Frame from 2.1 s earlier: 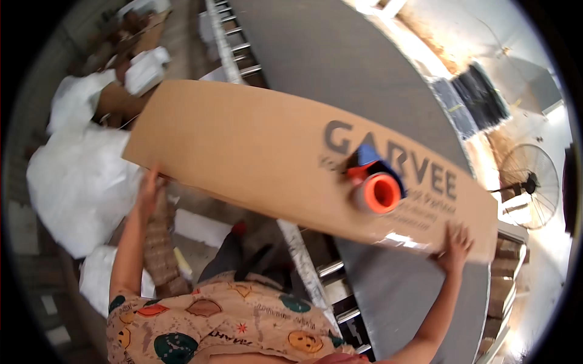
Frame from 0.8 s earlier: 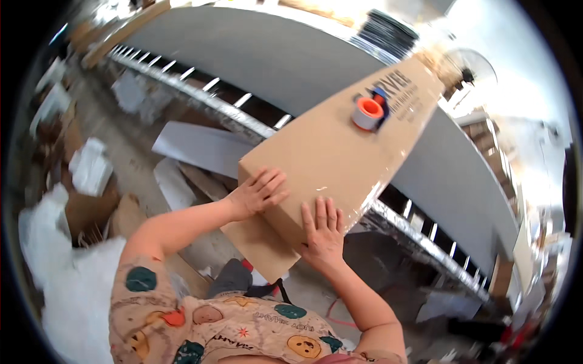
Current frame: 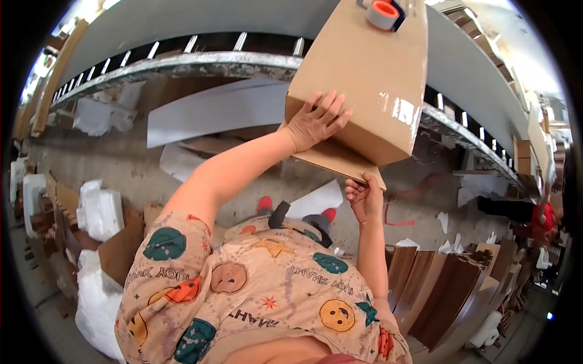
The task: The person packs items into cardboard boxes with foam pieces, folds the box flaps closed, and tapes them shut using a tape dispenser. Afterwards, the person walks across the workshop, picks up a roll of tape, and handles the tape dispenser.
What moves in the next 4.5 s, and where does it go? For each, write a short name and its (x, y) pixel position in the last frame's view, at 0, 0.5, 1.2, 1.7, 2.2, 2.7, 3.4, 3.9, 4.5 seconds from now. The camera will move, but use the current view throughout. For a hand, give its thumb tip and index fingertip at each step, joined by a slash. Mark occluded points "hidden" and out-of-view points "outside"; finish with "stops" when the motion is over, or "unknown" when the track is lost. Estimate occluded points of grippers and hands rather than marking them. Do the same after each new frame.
long GARVEE cardboard box: (369, 64) (365, 39) (353, 29) (328, 25) (335, 32) (338, 50) (367, 63) (365, 49) (372, 64)
blue and orange tape dispenser: (385, 12) (385, 12) (425, 129) (361, 58) (310, 158) (404, 160) (397, 181) (281, 118) (401, 189)
used-up tape roll with white core: (382, 15) (382, 15) (416, 136) (364, 73) (310, 170) (399, 171) (388, 185) (276, 116) (396, 197)
left hand: (336, 123)/(349, 110) (331, 136)/(351, 102) (320, 132)/(346, 107) (316, 131)/(331, 107) (313, 126)/(354, 107) (264, 62)/(267, 59) (341, 115)/(355, 96) (302, 154)/(327, 160) (410, 143)/(415, 141)
right hand: (369, 173)/(357, 174) (404, 81)/(394, 78) (424, 140)/(422, 138) (366, 61)/(391, 70) (312, 153)/(329, 155) (417, 166)/(404, 162) (401, 195)/(398, 187) (290, 119)/(301, 116) (407, 188)/(398, 183)

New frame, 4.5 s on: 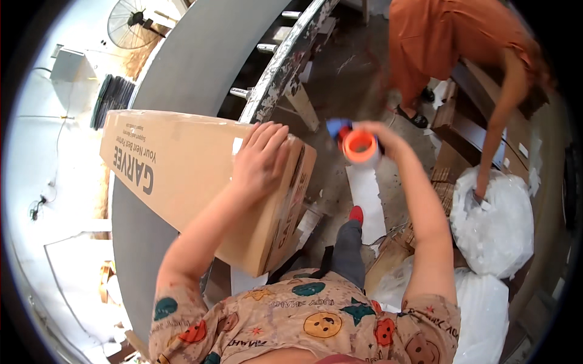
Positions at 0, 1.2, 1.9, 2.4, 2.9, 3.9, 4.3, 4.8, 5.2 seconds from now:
long GARVEE cardboard box: (200, 173) (191, 231) (198, 204) (198, 197) (198, 197) hidden hidden hidden hidden
blue and orange tape dispenser: (353, 141) (268, 301) (327, 274) (305, 265) (299, 275) (242, 357) (209, 363) hidden hidden
used-up tape roll with white core: (362, 149) (270, 306) (337, 277) (317, 268) (308, 279) (244, 359) outside outside outside
left hand: (288, 143)/(287, 130) (279, 301)/(280, 298) (300, 255)/(295, 242) (288, 269)/(290, 273) (282, 302)/(281, 297) outside outside outside outside
right hand: (355, 129)/(348, 136) (267, 301)/(272, 286) (333, 266)/(326, 252) (308, 257)/(300, 241) (308, 266)/(303, 250) (233, 357)/(235, 352) (199, 362)/(203, 362) (158, 325)/(157, 322) (163, 346)/(161, 344)

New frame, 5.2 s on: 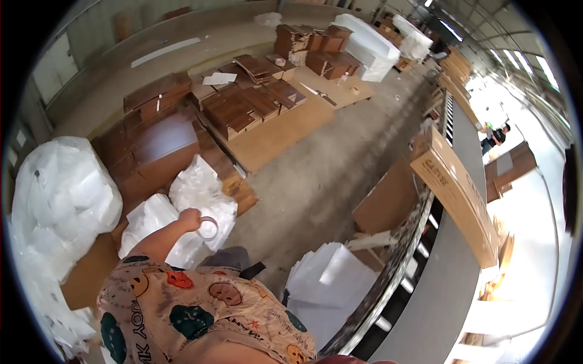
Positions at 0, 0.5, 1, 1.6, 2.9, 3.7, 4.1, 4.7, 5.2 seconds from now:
used-up tape roll with white core: (207, 228) (280, 174) hidden hidden hidden hidden hidden hidden hidden
left hand: (202, 221)/(196, 221) (277, 170)/(272, 169) (303, 140)/(301, 140) (366, 96)/(363, 97) (406, 72)/(403, 73) (415, 64)/(413, 64) (401, 72)/(398, 72) (423, 65)/(421, 64) (427, 71)/(425, 71)
right hand: (377, 362)/(380, 362) (354, 216)/(354, 213) (374, 156)/(374, 159) (402, 149)/(403, 151) (426, 127)/(426, 128) (425, 90)/(424, 92) (426, 82)/(426, 83) (438, 98)/(438, 100) (438, 102)/(438, 104)

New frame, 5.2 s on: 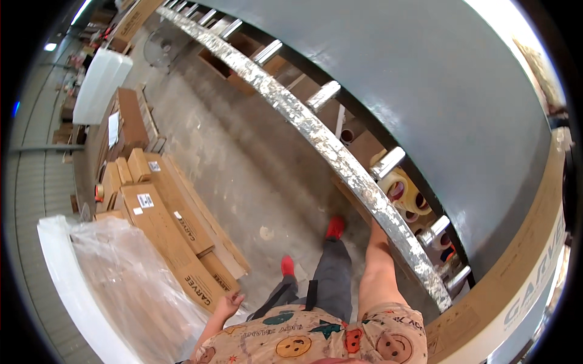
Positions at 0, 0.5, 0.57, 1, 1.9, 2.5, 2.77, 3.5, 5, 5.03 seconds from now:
full roll of clear tape: hidden (304, 269) (293, 281) (305, 357) outside outside outside outside hidden hidden
left hand: (244, 296)/(239, 291) (289, 259)/(290, 239) (292, 273)/(298, 252) (307, 348)/(309, 346) outside outside outside outside unknown
right hand: (380, 196)/(386, 193) (301, 288)/(301, 280) (290, 304)/(290, 295) outside outside outside outside outside unknown

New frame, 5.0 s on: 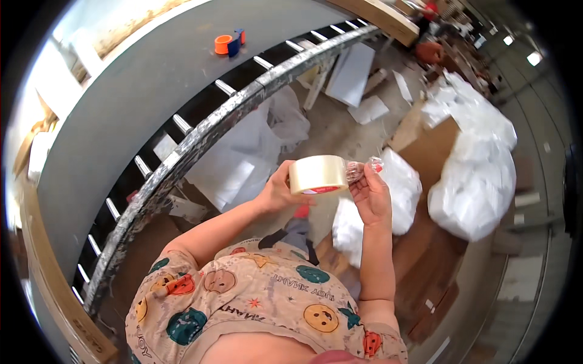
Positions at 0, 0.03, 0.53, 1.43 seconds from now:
blue and orange tape dispenser: (230, 44) (230, 44) (230, 44) (252, 44)
full roll of clear tape: (318, 175) (322, 160) (343, 88) (288, 28)
left hand: (310, 204)/(300, 169) (314, 193)/(303, 158) (202, 80)/(202, 69) (261, 62)/(254, 58)
right hand: (366, 168)/(354, 167) (367, 154)/(355, 154) (352, 81)/(349, 85) (290, 8)/(287, 13)

